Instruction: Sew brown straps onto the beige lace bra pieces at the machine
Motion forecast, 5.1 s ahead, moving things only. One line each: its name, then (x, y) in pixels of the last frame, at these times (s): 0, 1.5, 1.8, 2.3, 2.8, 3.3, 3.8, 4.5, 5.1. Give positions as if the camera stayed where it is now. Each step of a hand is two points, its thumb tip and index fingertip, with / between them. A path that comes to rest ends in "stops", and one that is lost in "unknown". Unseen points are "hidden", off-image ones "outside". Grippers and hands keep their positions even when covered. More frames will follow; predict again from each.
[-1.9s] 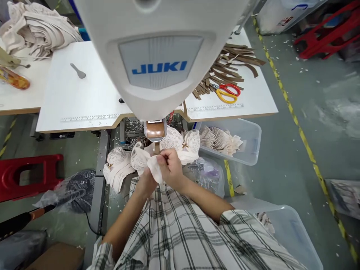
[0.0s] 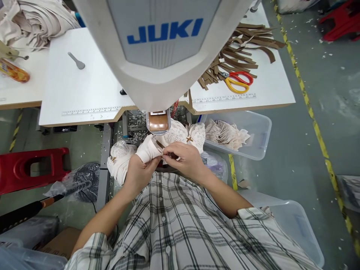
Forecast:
beige lace bra with brown straps: (151, 150) (158, 150) (158, 147) (159, 146) (151, 148) (149, 133) stops
left hand: (163, 156)/(165, 151) (168, 157)/(168, 156) (170, 155)/(166, 159) (170, 148)/(167, 153) (101, 174)/(112, 128) (153, 149)/(155, 133) (157, 146)/(159, 126) (152, 146)/(160, 128) (163, 142)/(157, 121)
right hand: (165, 155)/(164, 157) (171, 159)/(169, 154) (171, 156)/(171, 160) (172, 152)/(176, 158) (167, 142)/(165, 142) (166, 125)/(182, 123) (168, 119)/(164, 123) (172, 123)/(163, 126) unknown

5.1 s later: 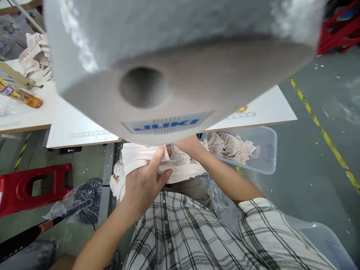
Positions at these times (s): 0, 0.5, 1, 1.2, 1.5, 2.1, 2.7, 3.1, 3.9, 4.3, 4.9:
beige lace bra with brown straps: (152, 157) (155, 159) (163, 156) (163, 156) (164, 156) (163, 174) (164, 179) (161, 176) (145, 175) (146, 184) (148, 181)
red and yellow scissors: (242, 110) (242, 110) (242, 110) (242, 110) (242, 110) (242, 110) (242, 110) (242, 110) (233, 94) (235, 146) (183, 188)
left hand: (168, 169)/(161, 148) (167, 165)/(158, 148) (168, 164)/(159, 143) (167, 164)/(159, 143) (167, 164)/(160, 144) (190, 198)/(175, 169) (166, 176)/(166, 186) (161, 175)/(164, 182) (144, 170)/(145, 179) (151, 168)/(154, 173) (158, 175)/(159, 184)

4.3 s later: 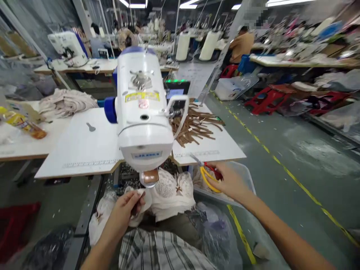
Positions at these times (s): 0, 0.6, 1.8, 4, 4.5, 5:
beige lace bra with brown straps: (138, 204) (140, 202) (139, 202) (145, 181) stops
red and yellow scissors: (208, 174) (173, 209) (196, 190) hidden hidden (204, 136)
left hand: (143, 188)/(145, 195) (148, 196)/(149, 205) (139, 192)/(137, 203) (153, 194)/(149, 175) (152, 193)/(150, 173) (153, 190)/(150, 172)
right hand: (208, 172)/(207, 163) (170, 215)/(168, 203) (186, 190)/(184, 181) (155, 157)/(156, 159) (155, 156)/(157, 158) unknown

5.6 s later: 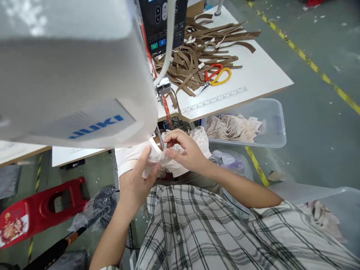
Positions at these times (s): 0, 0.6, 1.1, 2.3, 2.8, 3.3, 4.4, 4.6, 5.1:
beige lace bra with brown straps: (145, 157) (150, 155) (152, 155) (169, 182) (179, 188) (210, 150) (121, 194) (126, 185) (126, 185)
beige lace bra with brown straps: (177, 163) (177, 163) (177, 163) (177, 163) (177, 163) (177, 163) (160, 172) (160, 189) (228, 217)
left hand: (156, 166)/(147, 147) (155, 162)/(145, 146) (161, 166)/(143, 145) (171, 194)/(174, 200) (173, 180)/(165, 167) (128, 166)/(132, 157) (132, 195)/(135, 202) (158, 201)/(158, 206) (210, 187)/(216, 184)
right hand: (164, 151)/(165, 143) (169, 153)/(168, 145) (168, 160)/(168, 148) (183, 183)/(181, 184) (182, 181)/(179, 179) (320, 109)/(309, 116) (151, 195)/(146, 177) (154, 205)/(154, 198) (239, 203)/(221, 191)

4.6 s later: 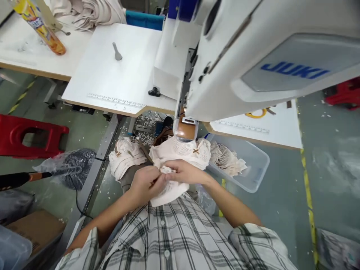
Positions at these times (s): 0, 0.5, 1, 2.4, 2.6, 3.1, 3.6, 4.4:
beige lace bra with brown straps: (175, 167) (277, 222) (228, 196) (249, 168) (247, 165) (257, 163) (256, 155) (251, 156)
left hand: (164, 176)/(160, 180) (231, 182)/(230, 184) (170, 174)/(166, 176) (190, 159)/(193, 160) (186, 161)/(188, 163) (183, 162)/(187, 164) (189, 154)/(189, 155) (191, 156)/(196, 155)
right hand: (163, 177)/(159, 172) (251, 203)/(228, 191) (262, 154)/(257, 158) (206, 155)/(202, 156) (194, 172)/(191, 171) (193, 172)/(189, 175) (196, 163)/(192, 166) (200, 152)/(203, 160)

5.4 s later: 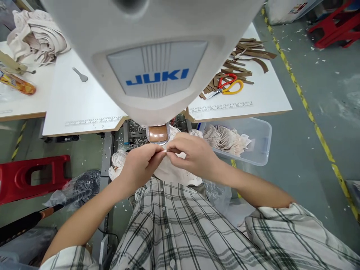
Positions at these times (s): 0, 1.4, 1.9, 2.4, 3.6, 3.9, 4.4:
beige lace bra with brown straps: (173, 165) (174, 151) (174, 147) (177, 147) (173, 163) (139, 178) (151, 166)
left hand: (162, 152)/(161, 155) (152, 147)/(158, 134) (152, 141)/(156, 134) (154, 140)/(158, 133) (157, 160)/(161, 157) (126, 165)/(133, 166) (143, 157)/(146, 160)
right hand: (168, 150)/(169, 153) (169, 132)/(161, 124) (166, 123)/(159, 121) (166, 122)/(157, 117) (168, 166)/(176, 172) (137, 185)/(138, 175) (147, 161)/(147, 160)

